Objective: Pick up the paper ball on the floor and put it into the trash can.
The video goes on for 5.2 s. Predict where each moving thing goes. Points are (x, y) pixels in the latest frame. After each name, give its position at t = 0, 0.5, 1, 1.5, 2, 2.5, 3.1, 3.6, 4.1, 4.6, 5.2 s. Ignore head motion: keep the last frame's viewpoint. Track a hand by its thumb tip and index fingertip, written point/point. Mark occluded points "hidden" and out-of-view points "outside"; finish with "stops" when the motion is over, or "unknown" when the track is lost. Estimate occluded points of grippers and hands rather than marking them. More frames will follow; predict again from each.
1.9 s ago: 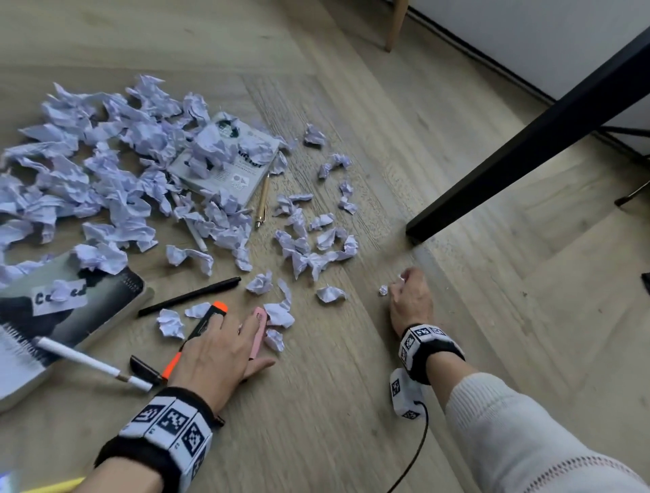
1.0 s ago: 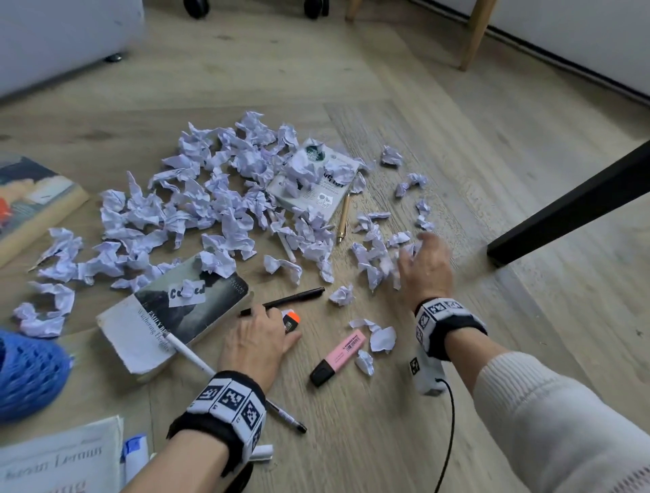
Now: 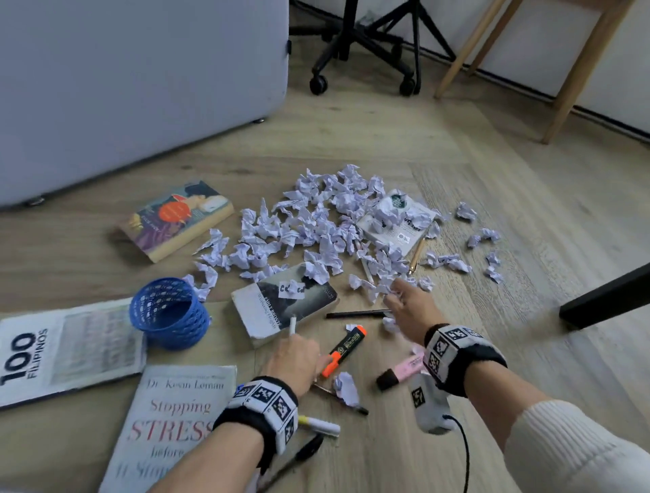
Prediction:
small bunch of crumpled paper: (391, 288) outside hidden hidden hidden hidden hidden hidden hidden hidden hidden
left hand: (328, 351)/(306, 356) outside unknown
right hand: (384, 295)/(390, 301) outside unknown

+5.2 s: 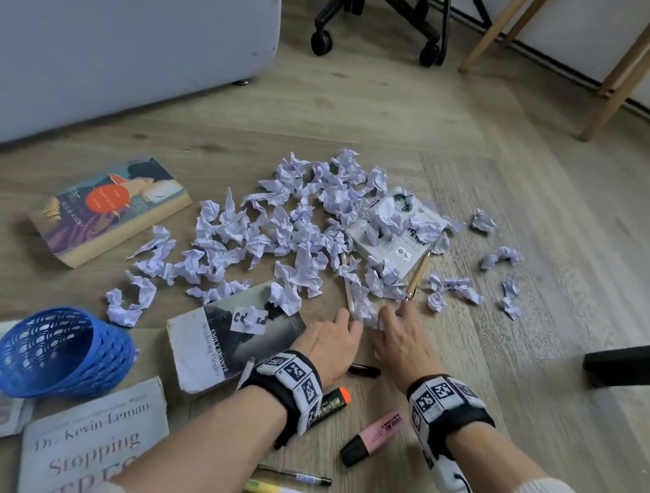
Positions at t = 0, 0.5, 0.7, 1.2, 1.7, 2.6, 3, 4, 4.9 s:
handful of crumpled paper: hidden (307, 241) (299, 236) (303, 261) (149, 230) hidden hidden hidden hidden
handful of crumpled paper: hidden (196, 255) (171, 257) (210, 265) outside hidden hidden hidden hidden
small bunch of crumpled paper: hidden hidden hidden hidden hidden hidden hidden (205, 267) (245, 277)
gray Wuthering Heights book: (236, 335) (236, 335) (236, 335) (236, 335) (236, 335) (236, 335) (236, 335) (236, 335) (258, 341)
left hand: (346, 330)/(353, 324) (276, 280)/(216, 256) (240, 275)/(184, 225) (212, 279)/(211, 272) outside unknown
right hand: (377, 342)/(381, 338) (310, 250)/(309, 216) (273, 264)/(275, 219) (293, 271)/(292, 258) (119, 224)/(133, 221) unknown

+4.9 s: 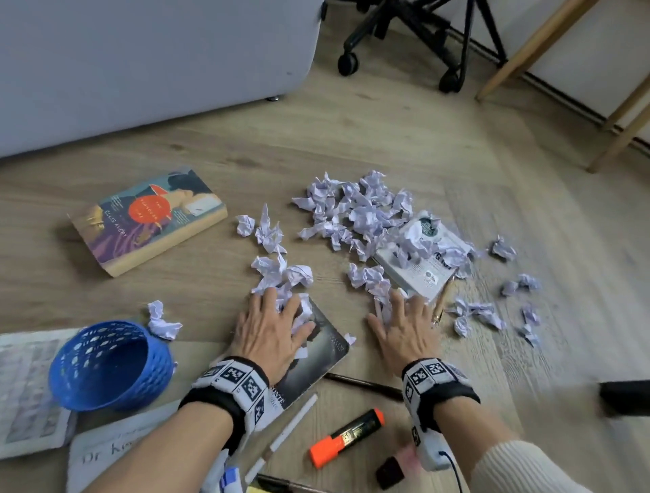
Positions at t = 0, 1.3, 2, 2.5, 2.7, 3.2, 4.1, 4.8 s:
handful of crumpled paper: (345, 215) (342, 212) (285, 290) (289, 209) (6, 102) hidden hidden hidden
small bunch of crumpled paper: (284, 295) (279, 286) (248, 262) (218, 250) outside hidden hidden hidden
gray Wuthering Heights book: (300, 361) (298, 380) stops
left hand: (311, 321)/(293, 304) (271, 288)/(276, 278) (254, 307)/(264, 252) (186, 259)/(190, 273) outside unknown
right hand: (369, 314)/(392, 294) (338, 207)/(343, 189) (271, 308)/(267, 291) (279, 213)/(291, 209) outside/(1, 108) unknown

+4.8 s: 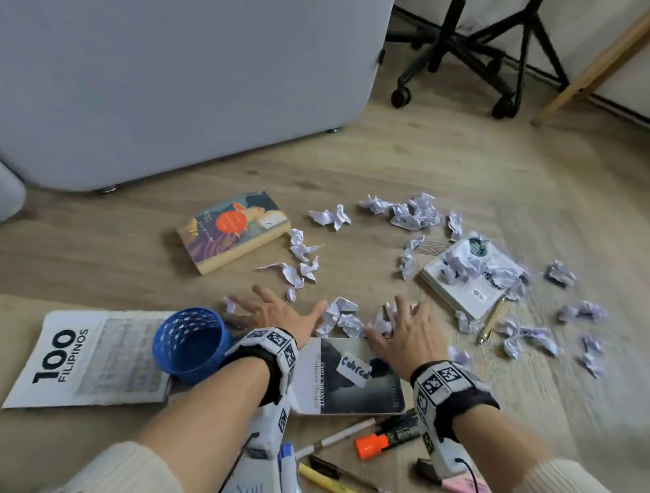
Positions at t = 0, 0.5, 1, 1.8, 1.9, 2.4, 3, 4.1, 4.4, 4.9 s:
bunch of crumpled paper scraps: (384, 320) (402, 302) (417, 323) (464, 325) (462, 325) (422, 331) (367, 354) (331, 276) (352, 266) (387, 250)
bunch of crumpled paper scraps: (340, 317) (358, 317) hidden hidden hidden hidden hidden (303, 270) (311, 289) (339, 283)
white pen: (407, 340) (407, 340) (407, 340) (407, 340) (407, 340) (407, 322) (410, 326) stops
left hand: (324, 301)/(253, 288) (376, 319)/(348, 301) (363, 327)/(368, 323) (407, 343)/(398, 334) (397, 342)/(397, 340) (302, 308)/(308, 307) (295, 314)/(295, 315) (297, 271)/(292, 281) (301, 271)/(290, 292) (322, 290)/(349, 263)
right hand: (365, 326)/(397, 301) (393, 300)/(397, 297) (412, 323)/(417, 320) (473, 334)/(476, 331) (465, 331)/(468, 327) (423, 329)/(419, 320) (380, 348)/(364, 333) (321, 264)/(330, 265) (393, 244)/(402, 231) (384, 253)/(396, 257)

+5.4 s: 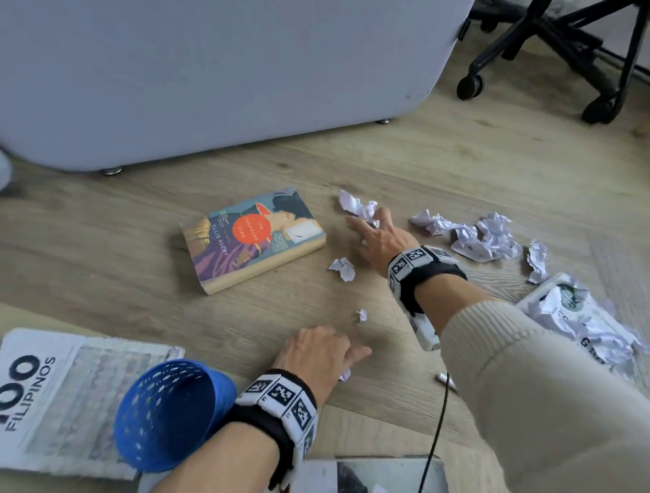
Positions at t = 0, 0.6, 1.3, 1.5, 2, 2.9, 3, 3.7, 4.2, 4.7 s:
beige trash can: hidden hidden hidden hidden hidden outside (1, 77) (86, 156) (23, 187) (126, 244)
bunch of crumpled paper scraps: (370, 219) (376, 294) outside hidden hidden hidden hidden hidden hidden hidden
bunch of crumpled paper scraps: (343, 372) (322, 376) hidden hidden hidden hidden hidden hidden hidden hidden
blue mesh pen cup: (173, 412) (151, 417) (190, 416) stops
left hand: (367, 348)/(334, 362) (330, 378)/(311, 367) unknown
right hand: (362, 244)/(350, 217) (371, 304)/(378, 286) unknown

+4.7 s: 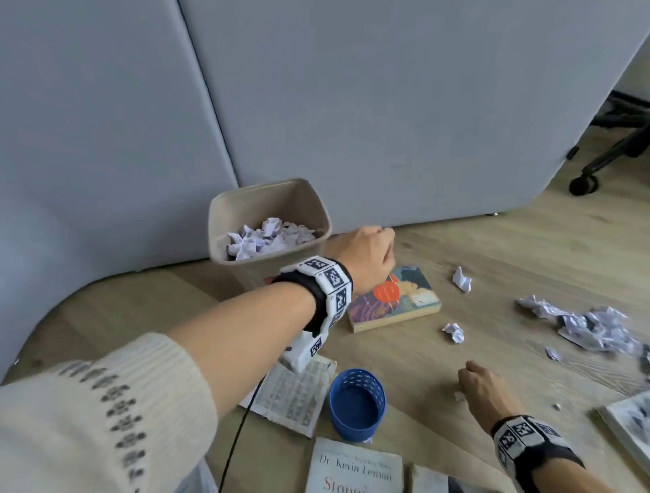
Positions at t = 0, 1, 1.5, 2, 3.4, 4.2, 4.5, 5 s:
clump of crumpled paper: (587, 327) (549, 306) (539, 321) (556, 365) (594, 387) (270, 214) (285, 233) hidden
small paper ball: (454, 332) hidden hidden (478, 342) hidden hidden hidden hidden
left hand: (390, 247)/(386, 252) (453, 336)/(463, 335) (465, 392)/(475, 375) (470, 338)/(485, 343) (529, 337)/(514, 348) (243, 189)/(240, 203) (261, 180)/(260, 202) (493, 317)/(481, 317)
right hand: (469, 434)/(473, 412) (522, 312)/(546, 303) (539, 330)/(547, 327) (562, 378)/(558, 367) (584, 367)/(590, 384) (252, 203)/(267, 197) (320, 189)/(299, 191) (646, 379)/(630, 381)

